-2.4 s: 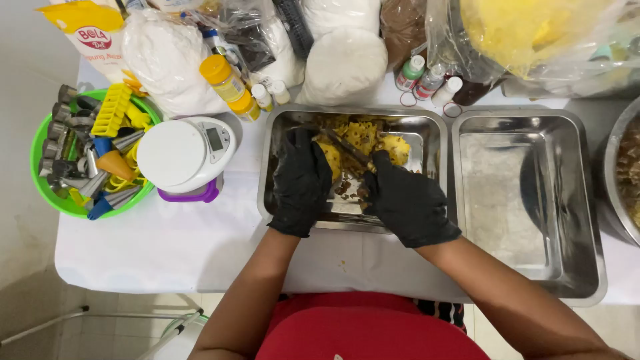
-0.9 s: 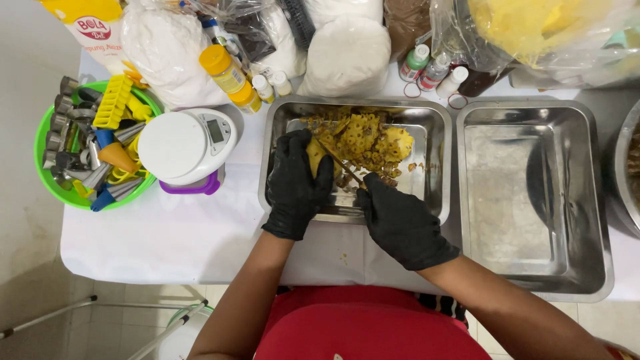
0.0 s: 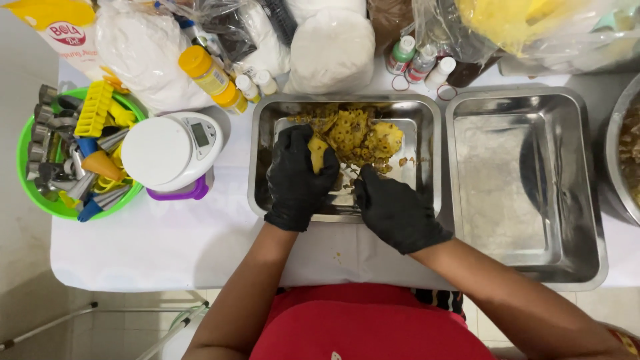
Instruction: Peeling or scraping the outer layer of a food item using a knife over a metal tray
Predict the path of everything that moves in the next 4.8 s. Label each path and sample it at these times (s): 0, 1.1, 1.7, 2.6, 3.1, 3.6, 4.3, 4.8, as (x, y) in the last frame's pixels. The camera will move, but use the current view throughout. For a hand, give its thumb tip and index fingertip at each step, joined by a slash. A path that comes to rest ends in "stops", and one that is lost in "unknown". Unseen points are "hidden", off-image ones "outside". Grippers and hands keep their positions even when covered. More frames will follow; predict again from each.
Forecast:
peeled yellow pineapple: (316, 152) (315, 153) (313, 152) (301, 164) (302, 162) (298, 160) (306, 166) (307, 170)
wooden-handled knife: (354, 172) (349, 164) (344, 160) (353, 176) (330, 166) (338, 169) (326, 158) (330, 161)
left hand: (334, 150)/(311, 126) (331, 151)/(309, 131) (329, 149)/(307, 131) (319, 169)/(282, 136) (325, 170)/(289, 136) (321, 169)/(286, 137) (327, 172)/(295, 134) (327, 182)/(297, 142)
right hand: (354, 190)/(362, 169) (344, 172)/(357, 169) (342, 173)/(350, 166) (346, 192)/(356, 168) (333, 185)/(340, 161) (342, 193)/(346, 170) (325, 174)/(333, 155) (333, 177)/(338, 157)

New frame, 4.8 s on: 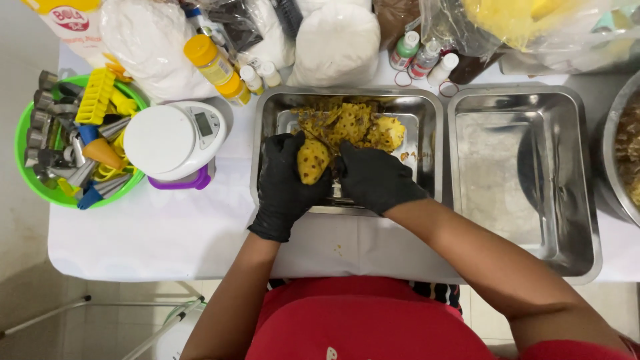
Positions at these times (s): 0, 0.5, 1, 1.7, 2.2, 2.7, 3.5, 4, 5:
peeled yellow pineapple: (312, 160) (311, 161) (319, 159) (349, 118) (347, 119) (345, 119) (341, 121) (349, 128) (357, 129)
wooden-handled knife: (334, 153) (338, 154) (356, 145) (383, 88) (392, 97) (402, 98) (420, 118) (388, 118) (402, 114)
left hand: (332, 172)/(303, 132) (330, 170)/(301, 132) (347, 174)/(306, 133) (324, 86)/(338, 79) (312, 84)/(336, 95) (316, 93)/(332, 96) (318, 87)/(348, 100) (344, 104)/(347, 98) (353, 101)/(368, 92)
right hand: (336, 168)/(342, 149) (338, 171)/(345, 142) (362, 166)/(357, 132) (401, 104)/(396, 86) (385, 107)/(399, 86) (388, 99)/(410, 73) (455, 129)/(414, 115) (400, 128)/(389, 103) (381, 126)/(388, 99)

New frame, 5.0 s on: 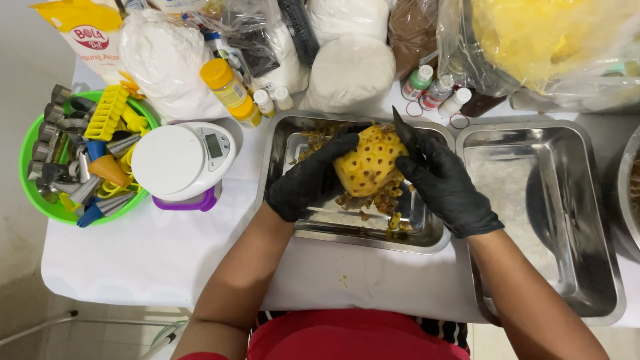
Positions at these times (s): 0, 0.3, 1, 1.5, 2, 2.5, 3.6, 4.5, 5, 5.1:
peeled yellow pineapple: (369, 162) (363, 165) (356, 164) (359, 166) (361, 164) (361, 163) (369, 168) (360, 162) (367, 162) (366, 161)
wooden-handled knife: (414, 148) (411, 155) (393, 169) (387, 166) (386, 160) (384, 150) (404, 138) (387, 155) (424, 119) (424, 117)
left hand: (367, 135)/(382, 125) (365, 158)/(374, 124) (370, 175)/(366, 118) (376, 184)/(370, 129) (377, 189)/(375, 136) (372, 190)/(373, 137) (367, 200)/(372, 124) (375, 192)/(370, 125) (370, 198)/(365, 122) (365, 205)/(367, 118)
right hand: (393, 158)/(400, 132) (393, 161)/(399, 133) (390, 177)/(392, 143) (384, 170)/(389, 135) (382, 167)/(391, 133) (384, 172)/(390, 132) (406, 154)/(408, 119) (384, 171)/(391, 139) (431, 135)/(429, 116) (425, 139)/(429, 114)

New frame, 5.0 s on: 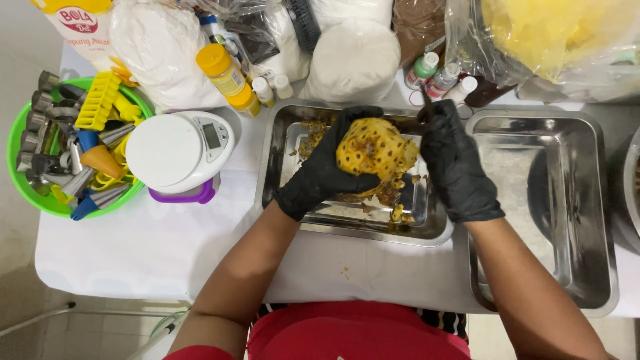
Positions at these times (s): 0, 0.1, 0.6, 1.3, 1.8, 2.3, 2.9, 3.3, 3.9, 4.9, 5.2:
peeled yellow pineapple: (372, 152) (371, 151) (366, 148) (377, 151) (375, 145) (368, 150) (364, 155) (365, 165) (366, 174) (366, 168) (368, 166)
wooden-handled knife: (428, 108) (429, 105) (407, 158) (416, 140) (412, 140) (398, 166) (393, 158) (381, 153) (397, 163) (391, 157) (383, 146)
left hand: (374, 189)/(370, 110) (370, 196)/(372, 106) (370, 194)/(368, 110) (382, 193)/(373, 113) (383, 178)/(371, 118) (381, 175)/(380, 121) (382, 177)/(377, 133) (395, 182)/(392, 139) (389, 185)/(388, 148) (388, 184)/(386, 139) (390, 197)/(388, 144)
right hand: (436, 125)/(434, 105) (431, 128)/(435, 102) (396, 175)/(404, 142) (421, 164)/(415, 133) (403, 165)/(401, 127) (401, 185)/(399, 138) (393, 181)/(390, 134) (389, 177)/(388, 121) (402, 179)/(395, 133) (392, 168)/(392, 124) (387, 167)/(387, 128)

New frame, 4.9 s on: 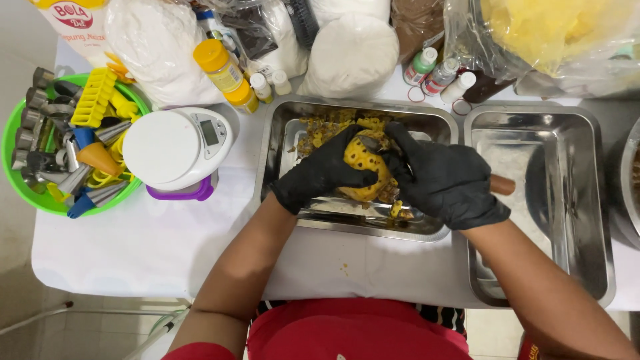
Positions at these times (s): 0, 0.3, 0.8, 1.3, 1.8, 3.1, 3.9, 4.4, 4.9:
peeled yellow pineapple: (365, 164) (368, 162) (367, 146) (364, 144) (361, 143) (367, 139) (363, 140) (361, 139) (365, 144)
wooden-handled knife: (390, 152) (382, 142) (394, 143) (384, 140) (376, 127) (382, 152) (377, 150) (371, 141) (386, 143)
left hand: (388, 180)/(386, 135) (389, 193)/(388, 140) (384, 185)/(379, 114) (379, 193)/(368, 113) (381, 163)/(358, 107) (388, 161)/(354, 102) (387, 186)/(363, 106) (392, 174)/(359, 105) (388, 189)/(377, 120)
right hand: (391, 164)/(391, 120) (386, 163)/(386, 124) (402, 163)/(406, 117) (381, 158)/(385, 118) (370, 150)/(374, 117) (388, 162)/(398, 117) (380, 156)/(390, 118) (372, 164)/(369, 121) (394, 164)/(385, 118)

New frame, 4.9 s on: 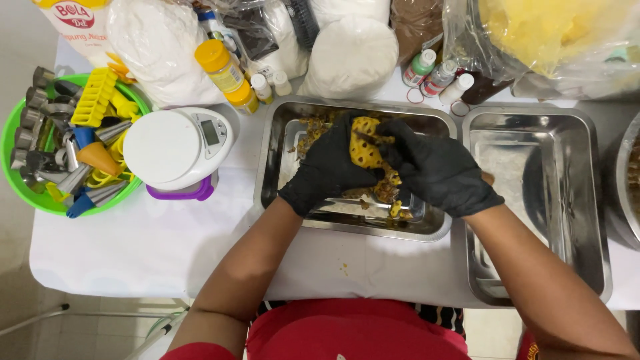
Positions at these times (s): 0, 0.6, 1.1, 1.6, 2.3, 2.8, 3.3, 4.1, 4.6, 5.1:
peeled yellow pineapple: (366, 144) (368, 144) (376, 146) (371, 137) (371, 142) (370, 132) (357, 135) (378, 126) (360, 130) (358, 130)
wooden-handled knife: (387, 143) (375, 141) (417, 112) (405, 130) (396, 154) (420, 121) (433, 129) (422, 132) (405, 122) (409, 118)
left hand: (389, 189)/(378, 120) (396, 177)/(369, 111) (385, 189)/(377, 117) (386, 174)/(366, 109) (389, 180)/(365, 109) (387, 169)/(364, 101) (375, 147)/(354, 96) (367, 102)/(384, 99) (335, 86)/(382, 101) (327, 86)/(375, 101)
right hand: (395, 163)/(385, 118) (384, 158)/(380, 127) (423, 133)/(424, 99) (403, 147)/(400, 107) (395, 156)/(387, 126) (403, 125)/(409, 114) (418, 129)/(423, 102) (411, 127)/(413, 104) (411, 143)/(413, 115) (403, 155)/(419, 101)

